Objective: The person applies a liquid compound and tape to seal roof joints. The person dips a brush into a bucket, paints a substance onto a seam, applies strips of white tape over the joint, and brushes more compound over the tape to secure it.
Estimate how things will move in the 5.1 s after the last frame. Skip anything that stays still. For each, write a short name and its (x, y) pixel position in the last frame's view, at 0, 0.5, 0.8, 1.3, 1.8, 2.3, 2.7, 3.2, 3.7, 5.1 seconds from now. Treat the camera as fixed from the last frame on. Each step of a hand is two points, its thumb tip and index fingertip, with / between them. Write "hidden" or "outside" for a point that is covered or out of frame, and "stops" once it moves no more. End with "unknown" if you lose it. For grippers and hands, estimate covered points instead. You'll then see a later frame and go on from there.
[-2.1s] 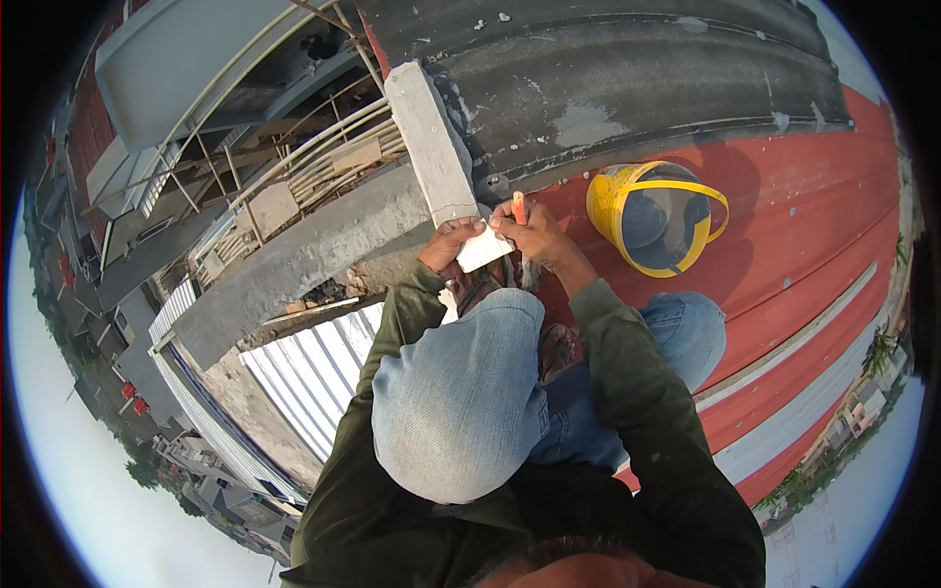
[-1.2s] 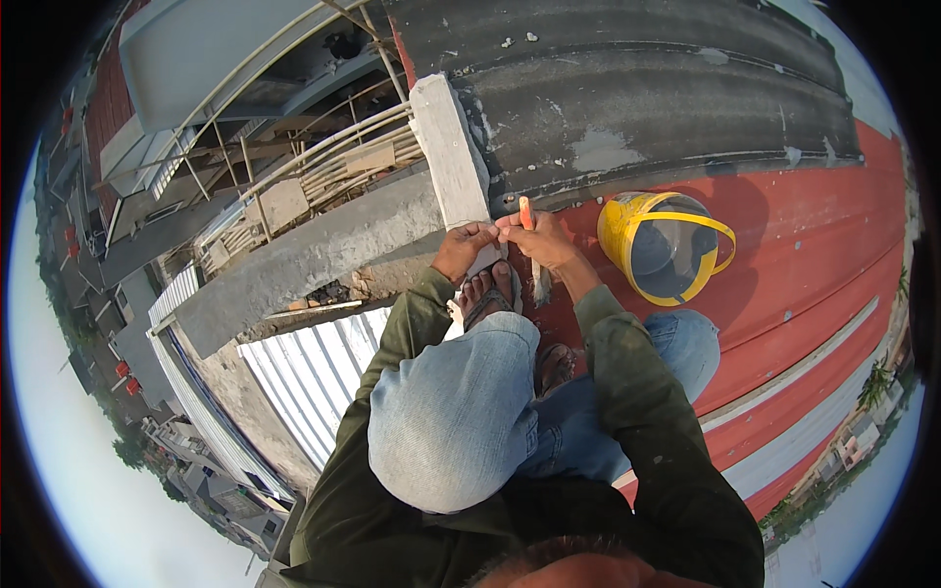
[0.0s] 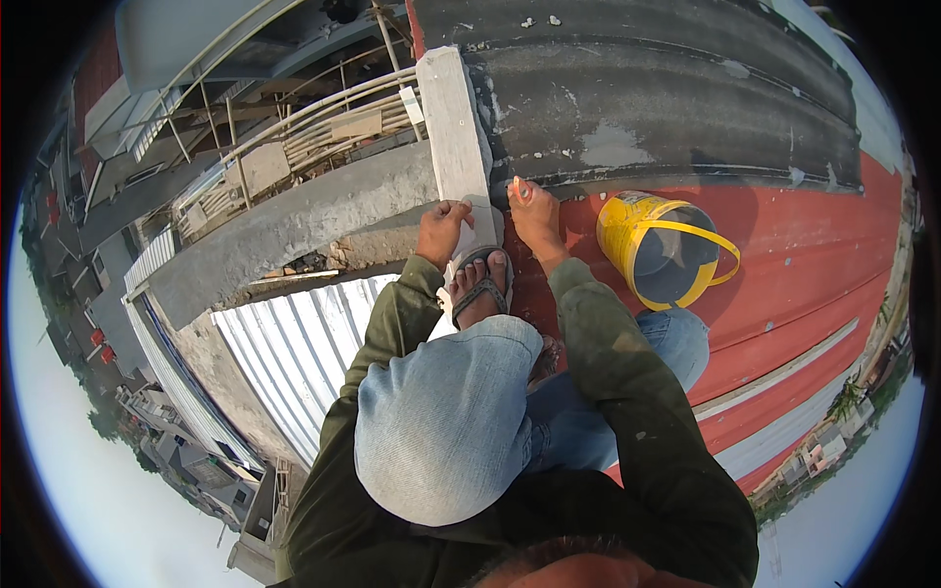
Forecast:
paintbrush with orange handle: (525, 198) (528, 207) (527, 201) (521, 203) (519, 204) (523, 204) (522, 206) (520, 205) (507, 203) (539, 226)
strip of white tape: (469, 232) (459, 233) (445, 236) (439, 238) (433, 233) (432, 232) (432, 231) (433, 231) (425, 228) (455, 236)
left hand: (466, 204)/(469, 221) (456, 207)/(459, 222) (445, 205)/(449, 216) (442, 205)/(445, 212) (435, 200)/(441, 207) (435, 198)/(440, 206) (431, 197)/(434, 207) (433, 199)/(438, 206) (427, 197)/(432, 205) (454, 202)/(455, 213)
right hand: (507, 187)/(514, 189) (502, 190)/(512, 187) (498, 192)/(500, 186) (496, 191)/(498, 188) (492, 190)/(495, 184) (489, 191)/(494, 189) (490, 191)/(496, 188) (487, 190)/(491, 187) (478, 189)/(488, 185) (504, 211)/(514, 197)

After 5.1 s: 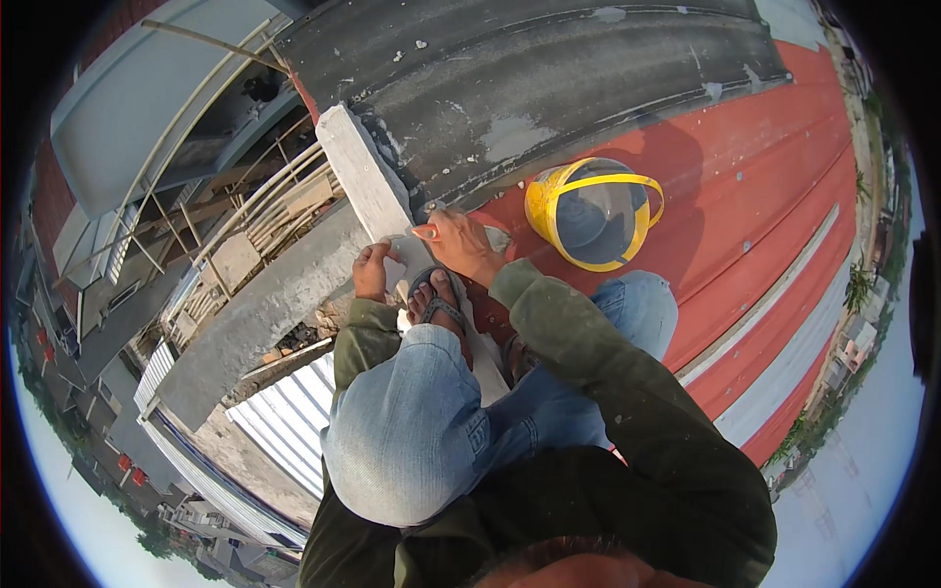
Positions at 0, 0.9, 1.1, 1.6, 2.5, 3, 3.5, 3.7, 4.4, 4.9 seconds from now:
paintbrush with orange handle: (460, 235) (605, 190) (594, 189) (579, 196) (543, 213) (451, 205) (433, 225) (434, 224) (429, 238) (436, 221)
left hand: (382, 241)/(388, 251) (395, 236)/(353, 225) (392, 238)/(349, 226) (391, 235)/(351, 224) (397, 238)/(356, 228) stops
right hand: (423, 234)/(429, 218) (593, 192)/(606, 186) (587, 189)/(600, 182) (584, 192)/(596, 191) (560, 207)/(558, 203) (447, 206)/(457, 198) (432, 232)/(437, 224) (434, 232)/(439, 224) (427, 248)/(428, 241) (433, 228)/(437, 221)

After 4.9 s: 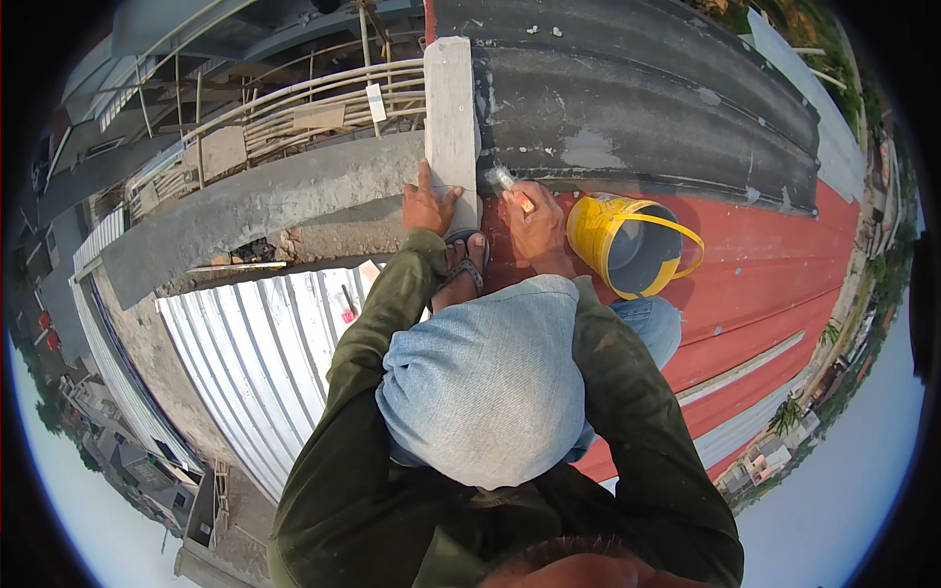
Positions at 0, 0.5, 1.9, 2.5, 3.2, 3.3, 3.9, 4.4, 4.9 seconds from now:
paintbrush with orange handle: (515, 191) (520, 191) (651, 241) (674, 263) (678, 282) (670, 279) (700, 278) (596, 64) (527, 33)
left hand: (459, 192)/(420, 161) (459, 191)/(420, 161) (444, 186)/(407, 156) (448, 181)/(412, 157) (435, 123)/(409, 113) (433, 127)/(408, 114) (430, 107)/(412, 103) (445, 113)/(425, 109) (448, 120)/(428, 114)
right hand: (509, 196)/(516, 192) (519, 193)/(528, 187) (650, 244)/(654, 240) (686, 262)/(686, 259) (706, 287)/(696, 284) (700, 284)/(690, 281) (727, 278)/(718, 271) (630, 54)/(616, 56) (527, 16)/(530, 25)

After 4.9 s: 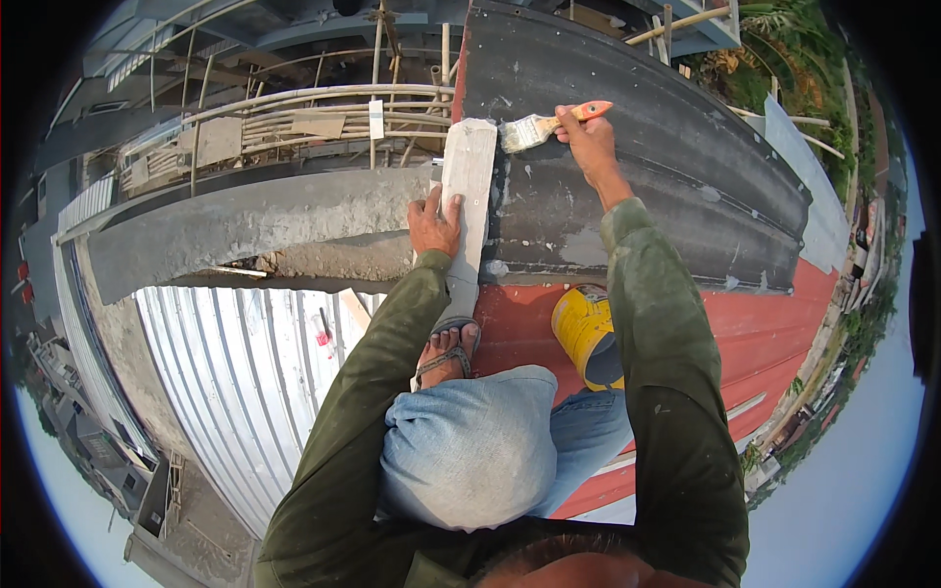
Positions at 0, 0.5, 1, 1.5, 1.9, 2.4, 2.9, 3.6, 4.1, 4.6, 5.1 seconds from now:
paintbrush with orange handle: (553, 125) (545, 117) (547, 120) (538, 144) (538, 124) (534, 113) (529, 138) (529, 143) (580, 140) (570, 166) (584, 99)
right hand: (558, 109)/(557, 115) (547, 100)/(558, 107) (546, 106)/(552, 109) (538, 144)/(545, 136) (536, 119)/(544, 118) (531, 100)/(546, 101) (529, 145)/(535, 133) (528, 156)/(530, 144) (581, 136)/(584, 135) (574, 155)/(577, 159) (591, 92)/(589, 91)

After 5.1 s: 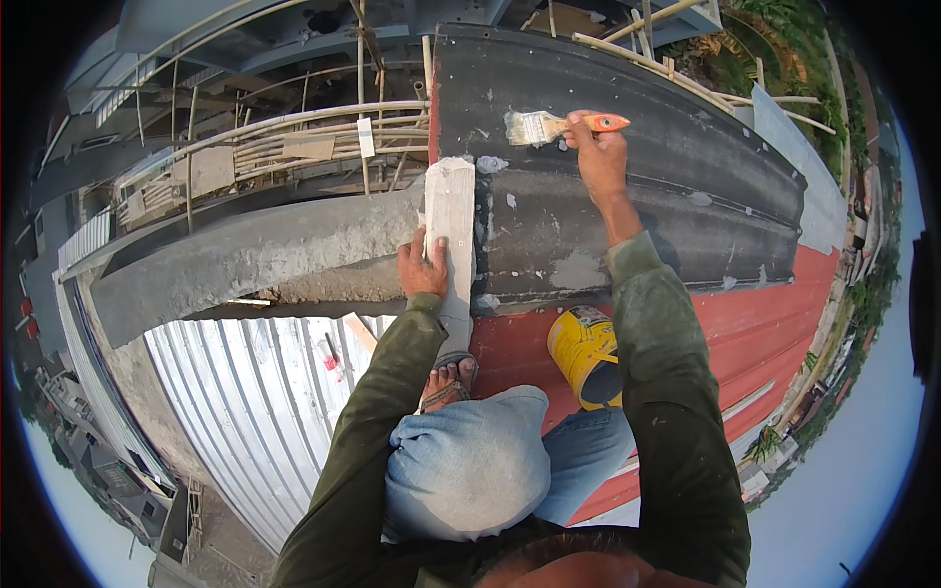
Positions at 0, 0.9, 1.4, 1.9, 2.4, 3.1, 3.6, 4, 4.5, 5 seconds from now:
paintbrush with orange handle: (565, 126) (557, 144) (561, 192) (608, 301) (560, 361) (561, 383) (608, 399) (652, 443) (680, 381) (645, 311)
strip of white tape: hidden hidden hidden (448, 261) (505, 349) (518, 375) (575, 394) (624, 430) (570, 350) (572, 292)
left hand: (442, 241)/(423, 228) (444, 242)/(423, 228) (441, 237)/(421, 225) (455, 254)/(435, 237) (519, 346)/(518, 327) (529, 368)/(526, 351) (593, 389)/(572, 368) (657, 403)/(630, 381) (594, 334)/(592, 320) (600, 263)/(599, 250)
right hand: (570, 119)/(569, 116) (563, 133)/(563, 132) (566, 191)/(569, 186) (583, 295)/(583, 279) (540, 364)/(537, 357) (555, 385)/(564, 379) (598, 404)/(609, 391) (657, 444)/(662, 426) (676, 377)/(674, 365) (629, 294)/(630, 279)

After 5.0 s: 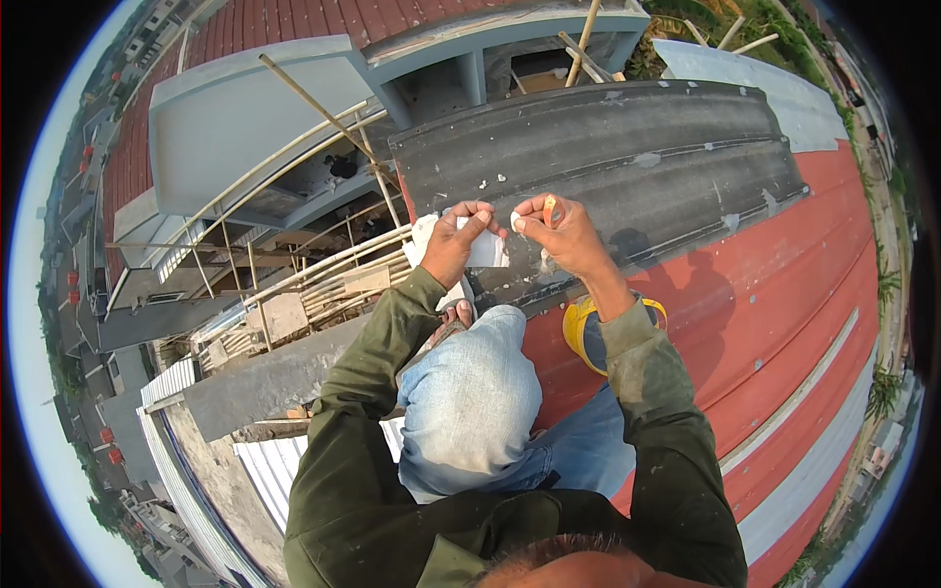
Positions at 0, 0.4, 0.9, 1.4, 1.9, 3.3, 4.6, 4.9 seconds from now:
paintbrush with orange handle: (548, 232) (538, 234) (525, 234) (514, 213) (511, 212) (518, 228) (520, 239) (514, 240)
strip of white tape: (485, 245) (491, 257) (483, 246) (473, 234) (469, 225) (484, 226) (494, 250) (484, 245)
left hand: (486, 214)/(493, 211) (504, 232)/(509, 239) (498, 228)/(501, 233) (475, 208)/(483, 215) (463, 211)/(460, 196) (485, 208)/(474, 198) (487, 226)/(478, 222) (477, 219)/(468, 218)
right hand: (520, 224)/(520, 216) (514, 233)/(513, 227) (505, 229)/(510, 224) (481, 212)/(485, 202) (491, 212)/(490, 206) (498, 227)/(502, 221) (506, 245)/(511, 238) (498, 241)/(502, 234)

